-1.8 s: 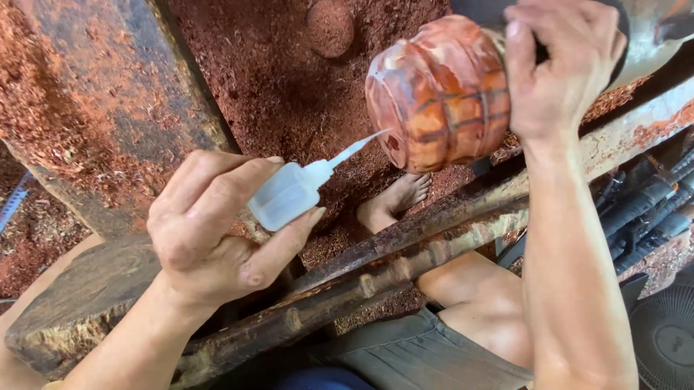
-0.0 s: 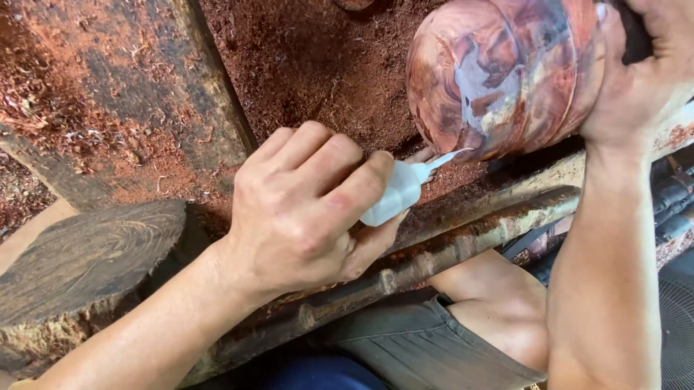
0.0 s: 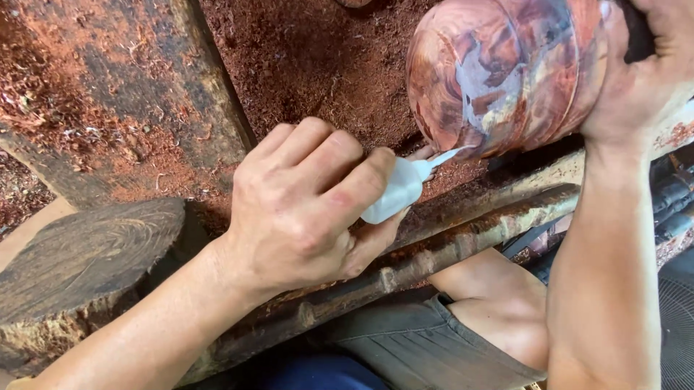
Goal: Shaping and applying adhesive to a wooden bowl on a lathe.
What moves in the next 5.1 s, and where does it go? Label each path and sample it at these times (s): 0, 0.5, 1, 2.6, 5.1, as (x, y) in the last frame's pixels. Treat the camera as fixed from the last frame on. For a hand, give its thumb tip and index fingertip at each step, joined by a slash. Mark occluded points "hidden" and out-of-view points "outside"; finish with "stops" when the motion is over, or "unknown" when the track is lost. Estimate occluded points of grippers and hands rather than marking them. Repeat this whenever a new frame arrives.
small translucent glue bottle: (395, 188) (384, 175) (365, 168) (402, 152) (433, 189)
reddish wooden bowl: (505, 74) (501, 81) (506, 85) (497, 81) (492, 93)
left hand: (397, 205)/(390, 155) (394, 189)/(378, 134) (380, 184)/(354, 136) (417, 173)/(398, 117) (438, 198)/(433, 154)
right hand: (609, 27)/(612, 5) (607, 42)/(613, 16) (617, 12)/(612, 7) (600, 15)/(595, 14) (583, 26)/(578, 26)

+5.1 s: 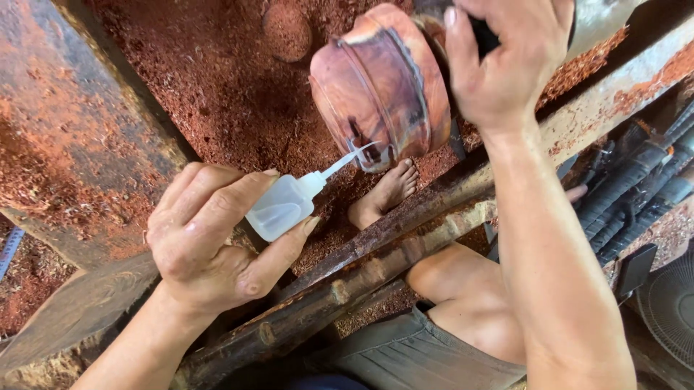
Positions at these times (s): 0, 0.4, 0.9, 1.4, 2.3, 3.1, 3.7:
small translucent glue bottle: (281, 206) (283, 206) (321, 189) (314, 183) (310, 188) (277, 188) (284, 194)
left hand: (297, 212)/(267, 174) (299, 209)/(269, 170) (338, 191)/(308, 152) (331, 187)/(300, 149) (323, 188)/(294, 149) (293, 189)/(261, 152) (299, 196)/(265, 159)
right hand: (448, 10)/(453, 8) (476, 53)/(480, 19) (469, 47)/(465, 22) (476, 92)/(488, 41) (478, 96)/(490, 44) stops

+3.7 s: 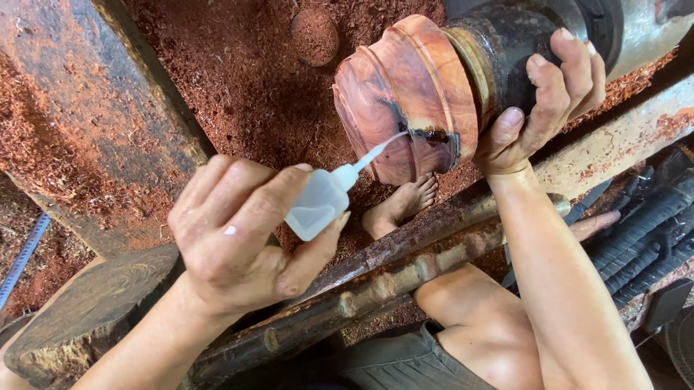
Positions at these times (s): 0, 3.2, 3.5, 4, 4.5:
small translucent glue bottle: (318, 203) (315, 196) (320, 169) (311, 164) (289, 180)
reddish wooden bowl: (404, 101) hidden hidden hidden (411, 62)
left hand: (331, 204)/(303, 168) (323, 194)/(304, 158) (334, 169)/(307, 132) (327, 165)/(298, 126) (309, 182)/(277, 144)

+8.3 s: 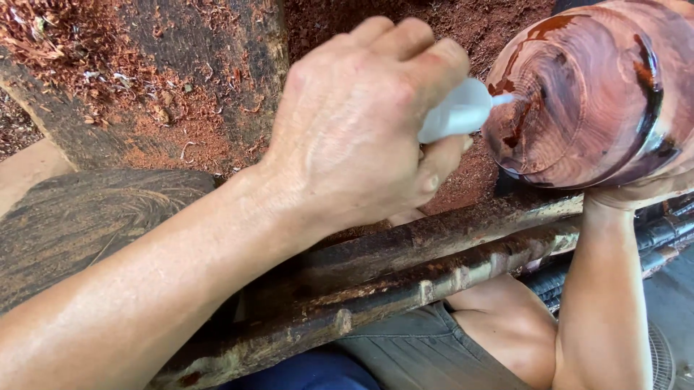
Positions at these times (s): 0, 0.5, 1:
small translucent glue bottle: (457, 109) (435, 133) (446, 77)
left hand: (444, 135)/(446, 75) (419, 156)/(425, 101) (462, 106)/(450, 46)

